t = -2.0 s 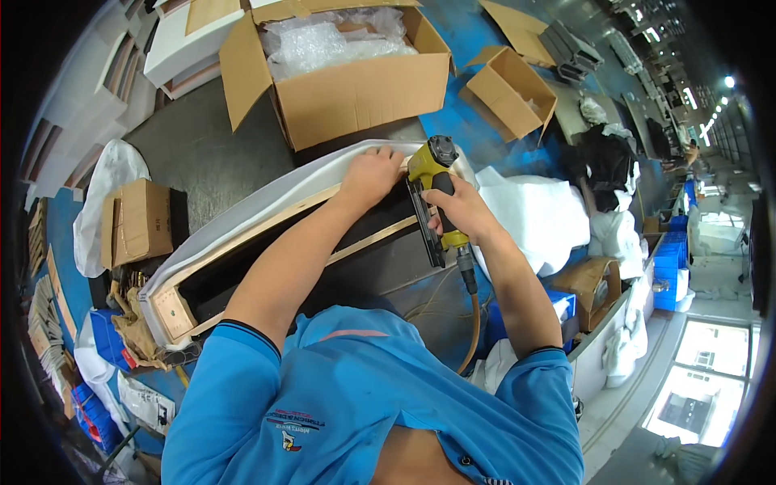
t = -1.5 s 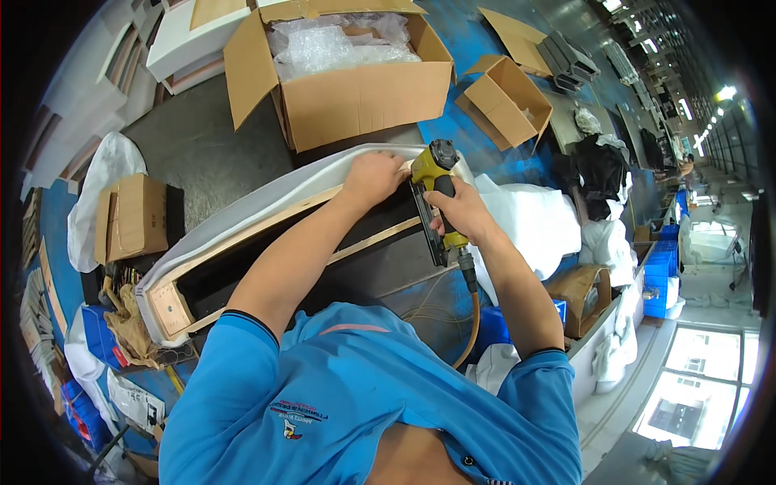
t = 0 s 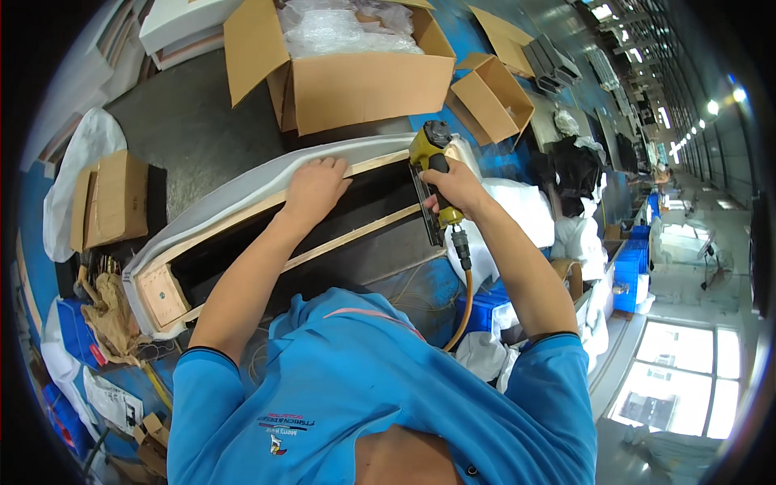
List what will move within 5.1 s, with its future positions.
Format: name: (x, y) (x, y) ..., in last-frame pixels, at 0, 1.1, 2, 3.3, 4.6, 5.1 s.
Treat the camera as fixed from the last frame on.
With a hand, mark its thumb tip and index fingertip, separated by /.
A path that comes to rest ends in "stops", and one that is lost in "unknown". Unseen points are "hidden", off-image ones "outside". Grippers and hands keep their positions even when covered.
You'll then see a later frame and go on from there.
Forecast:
yellow and black pneumatic staple gun: (435, 172) (363, 196) (499, 213) (284, 260) (298, 260) (320, 257)
left hand: (348, 183)/(340, 171) (270, 207)/(267, 170) (112, 296)/(108, 288) (267, 325)/(294, 298) (119, 345)/(114, 345) (109, 345)/(112, 350)
right hand: (419, 175)/(421, 174) (345, 204)/(350, 199) (492, 201)/(492, 200) (319, 205)/(281, 224) (256, 204)/(284, 180) (278, 205)/(325, 200)

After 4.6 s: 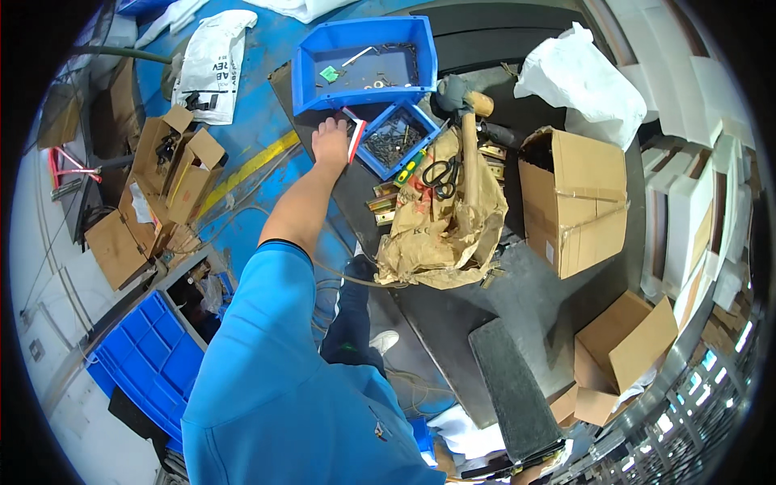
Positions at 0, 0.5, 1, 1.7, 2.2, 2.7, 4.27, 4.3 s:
yellow and black pneumatic staple gun: (533, 462) (531, 462) (534, 456) (527, 471) (508, 484) (516, 484) (549, 463) (550, 464)
long wooden frame with gray upholstery: (521, 400) (521, 400) (521, 400) (521, 400) (521, 400) (521, 400) (527, 415) (528, 417)
strip of staples: hidden (341, 122) (321, 191) (529, 482) outside hidden hidden hidden
left hand: (343, 139)/(339, 127) (342, 124)/(329, 123) (324, 194)/(320, 194) (518, 484)/(521, 480) outside (518, 481)/(512, 476) (548, 424)/(562, 419) (548, 426)/(562, 420)
right hand: (564, 450)/(567, 440) (560, 456)/(553, 450) (557, 456)/(546, 446) (535, 481)/(532, 466) outside/(512, 480) outside/(522, 475) (551, 461)/(547, 457) (551, 461)/(547, 457)

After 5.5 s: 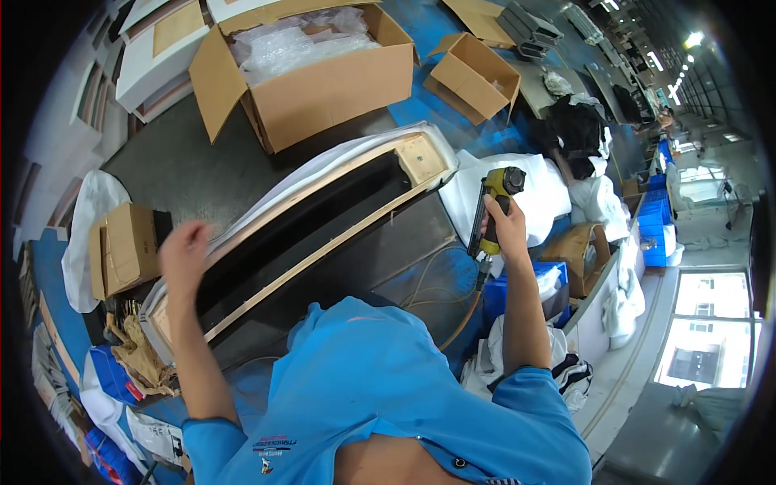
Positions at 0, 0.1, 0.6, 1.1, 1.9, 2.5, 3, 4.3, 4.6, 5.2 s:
yellow and black pneumatic staple gun: (495, 207) (496, 207) (422, 124) (460, 184) (457, 192) (452, 182) (503, 192) (482, 209) (472, 217) (518, 204)
long wooden frame with gray upholstery: (303, 233) (303, 233) (313, 240) (349, 295) (393, 263) (369, 262) (372, 259) (361, 273) (361, 274) (373, 251)
left hand: (202, 235)/(196, 229) (141, 268)/(138, 268) (177, 370)/(180, 358) (167, 352)/(159, 349) (435, 183)/(433, 180) (425, 182)/(422, 190) (443, 186)/(439, 183) (431, 207)/(437, 180) (430, 214)/(432, 172) (448, 220)/(450, 180)
right hand: (486, 197)/(487, 207) (489, 193)/(488, 203) (425, 129)/(410, 131) (454, 190)/(447, 193) (454, 210)/(452, 185) (454, 195)/(449, 179) (492, 194)/(490, 198) (473, 217)/(471, 218) (463, 229)/(464, 231) (505, 199)/(505, 203)

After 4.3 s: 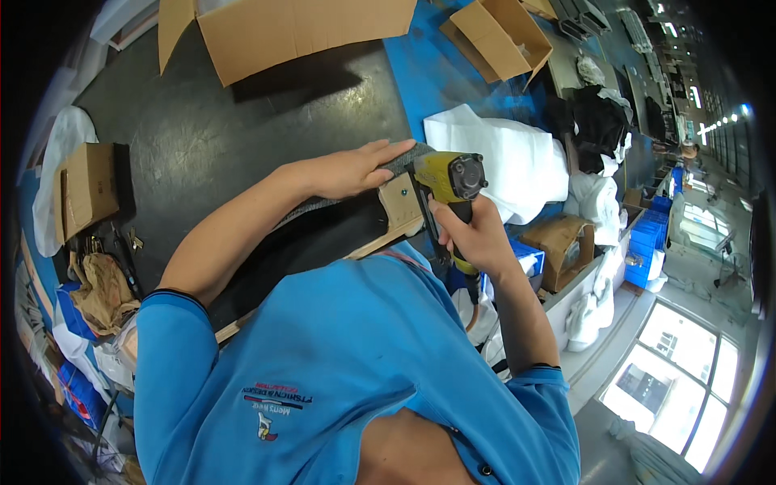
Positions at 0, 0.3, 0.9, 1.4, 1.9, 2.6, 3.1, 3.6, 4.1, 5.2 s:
yellow and black pneumatic staple gun: (450, 200) (434, 206) (502, 201) (446, 166) (450, 163) (463, 168) (451, 169) (458, 163) (442, 172) (466, 205)
long wooden frame with gray upholstery: (285, 249) (284, 249) (288, 234) (287, 237) (278, 243) (273, 232) (280, 231) (291, 229) (281, 232) (268, 245)
left hand: (388, 178)/(406, 144) (384, 187)/(402, 132) (404, 200)/(418, 151) (412, 221)/(416, 213) (419, 218)/(414, 215) (426, 222)/(442, 182) (423, 219)/(426, 205) (421, 199)/(416, 191) (417, 181)/(413, 172) (398, 225)/(392, 209)
right hand: (433, 208)/(434, 207) (416, 221)/(421, 219) (487, 192)/(486, 194) (437, 181)/(434, 156) (440, 181)/(438, 157) (449, 183)/(452, 166) (438, 183)/(442, 162) (440, 180)/(444, 160) (430, 192)/(435, 174) (458, 225)/(459, 222)

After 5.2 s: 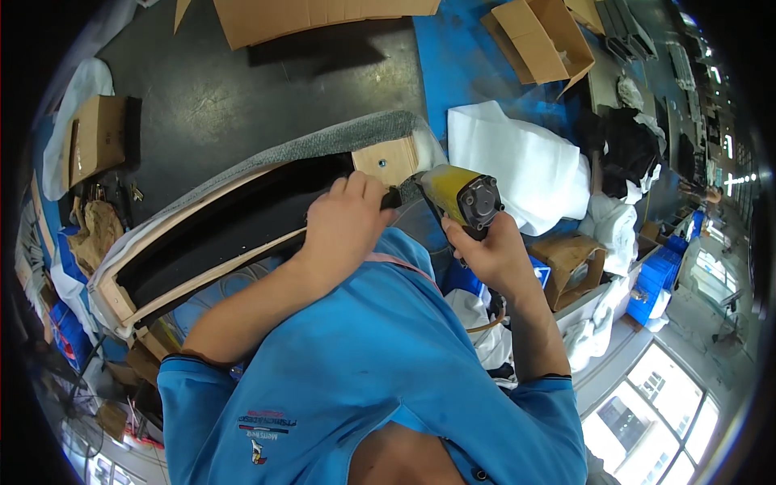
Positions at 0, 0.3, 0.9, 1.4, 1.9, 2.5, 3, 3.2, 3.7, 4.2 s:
yellow and black pneumatic staple gun: (461, 206) (457, 204) (455, 203) (454, 223) (427, 232) (498, 239) (469, 249) (467, 234) (443, 181) (507, 197)
long wooden frame with gray upholstery: (240, 216) (244, 211) (240, 212) (240, 211) (240, 213) (273, 199) (267, 191) (263, 189) (254, 202) (253, 213)
left hand: (382, 216)/(378, 197) (379, 213)/(375, 199) (392, 210)/(378, 205) (395, 183)/(380, 182) (384, 180)/(382, 168) (428, 180)/(447, 169) (395, 181)/(423, 178) (386, 191)/(421, 178) (378, 206)/(410, 186) (385, 205)/(414, 185)
right hand: (447, 227)/(451, 224) (446, 224)/(452, 222) (448, 225)/(453, 218) (435, 245)/(441, 225) (413, 259)/(417, 223) (478, 241)/(478, 234) (452, 251)/(452, 248) (451, 230)/(452, 230) (419, 191)/(423, 178) (494, 214)/(487, 179)

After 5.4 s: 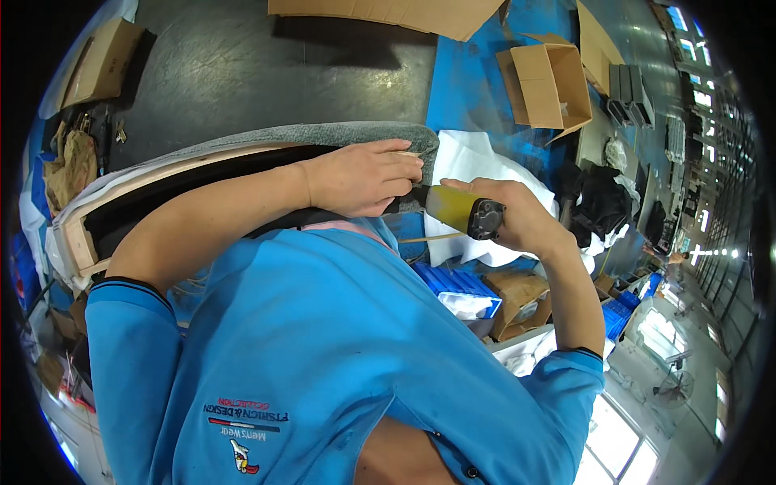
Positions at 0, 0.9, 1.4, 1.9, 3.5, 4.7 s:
yellow and black pneumatic staple gun: (462, 211) (479, 210) (474, 201) (444, 135) (469, 175) (469, 166)
long wooden frame with gray upholstery: (230, 188) (260, 169) (260, 165) (262, 172) (250, 190) (247, 188)
left hand: (388, 198)/(404, 187) (409, 139)/(426, 154) (412, 148)/(425, 144) (417, 156)/(422, 139) (414, 156)/(415, 126) (414, 158)/(420, 127)
right hand: (476, 225)/(444, 186) (465, 221)/(467, 211) (455, 204)/(457, 202) (414, 138)/(417, 133) (454, 195)/(458, 179) (464, 191)/(468, 171)

